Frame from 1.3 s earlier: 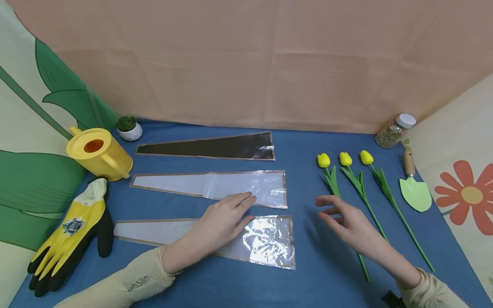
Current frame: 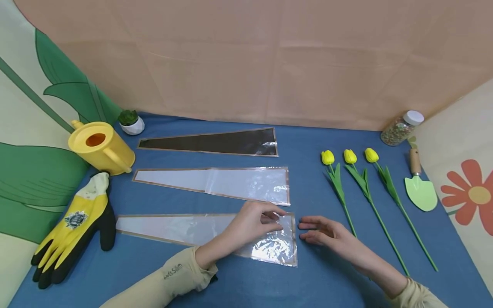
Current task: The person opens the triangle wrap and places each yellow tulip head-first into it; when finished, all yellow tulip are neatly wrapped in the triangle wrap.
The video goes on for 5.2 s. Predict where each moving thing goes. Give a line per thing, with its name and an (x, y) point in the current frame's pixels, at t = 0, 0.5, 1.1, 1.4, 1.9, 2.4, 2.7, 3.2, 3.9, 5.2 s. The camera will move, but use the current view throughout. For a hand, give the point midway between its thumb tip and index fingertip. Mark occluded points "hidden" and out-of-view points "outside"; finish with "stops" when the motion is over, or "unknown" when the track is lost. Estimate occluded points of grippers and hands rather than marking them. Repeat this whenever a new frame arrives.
left hand: (281, 221) (278, 228) (277, 230) (278, 231) (279, 229) (279, 227) (279, 228) (277, 233) (275, 226) (275, 223)
right hand: (300, 225) (300, 224) (297, 222) (298, 219) (293, 223) (292, 227) (291, 225) (283, 224) (286, 223) (282, 216)

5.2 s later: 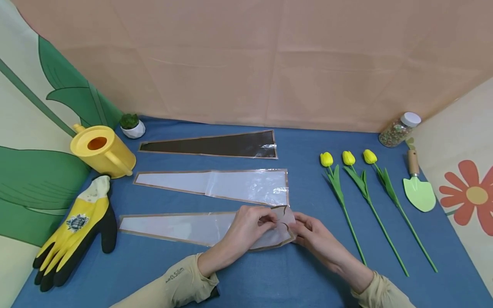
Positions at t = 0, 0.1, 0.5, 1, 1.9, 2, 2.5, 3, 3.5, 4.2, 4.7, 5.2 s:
yellow tulip with green stem: (344, 209) (344, 209) (344, 209) (344, 209) (344, 209) (344, 209) (344, 210) (346, 210) (350, 204) (358, 205) (356, 209) (334, 218)
right hand: (282, 218) (283, 218) (291, 219) (317, 208) (342, 206) (342, 207) (340, 211) (341, 211) (347, 202) (356, 202) (352, 208) (329, 217)

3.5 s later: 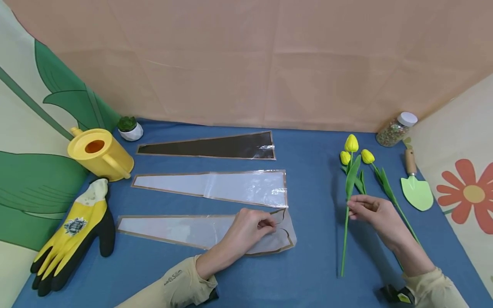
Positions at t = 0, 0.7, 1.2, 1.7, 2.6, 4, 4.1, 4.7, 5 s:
yellow tulip with green stem: (348, 204) (356, 205) (353, 209) (332, 219) (310, 225) (282, 225) stops
right hand: (345, 202) (354, 202) (350, 208) (328, 217) (308, 223) (280, 226) (280, 226) (277, 226) (284, 226)

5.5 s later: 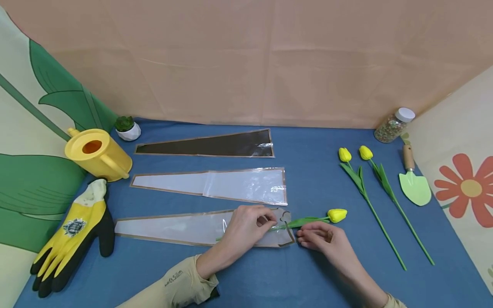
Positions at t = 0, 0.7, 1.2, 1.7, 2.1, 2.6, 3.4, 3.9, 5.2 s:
yellow tulip with green stem: (275, 228) (276, 230) (276, 229) (278, 228) (275, 227) (274, 225) (276, 225) (272, 228) (247, 233)
right hand: (299, 230) (333, 227) (332, 225) (333, 221) (328, 217) (329, 216) (321, 210) (317, 213) (288, 222)

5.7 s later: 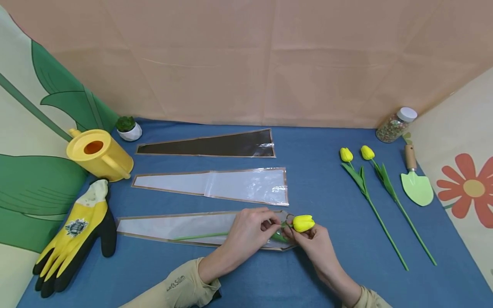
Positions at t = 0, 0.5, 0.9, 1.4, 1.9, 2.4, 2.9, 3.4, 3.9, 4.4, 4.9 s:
yellow tulip with green stem: (242, 233) (242, 233) (243, 233) (242, 234) (239, 235) (224, 234) (220, 233) (214, 233) stops
left hand: (277, 226) (276, 226) (276, 227) (277, 227) (277, 227) (276, 227) (276, 226) (277, 229) (279, 229) (267, 194) (278, 181)
right hand: (283, 225) (291, 227) (302, 225) (309, 224) (304, 229) (290, 229) (286, 232) (280, 234) (300, 216) (300, 187) (291, 177)

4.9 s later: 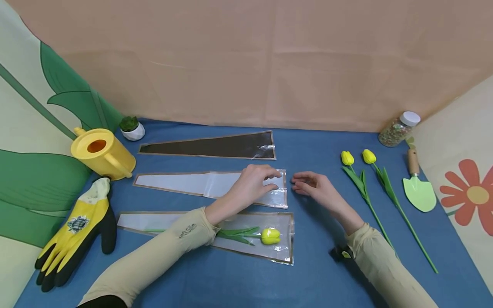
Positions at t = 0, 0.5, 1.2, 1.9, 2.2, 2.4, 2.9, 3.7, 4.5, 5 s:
right hand: (291, 180) (287, 179) (281, 176) (286, 169) (285, 170) (281, 173) (278, 174) (280, 177) (313, 180) (357, 193)

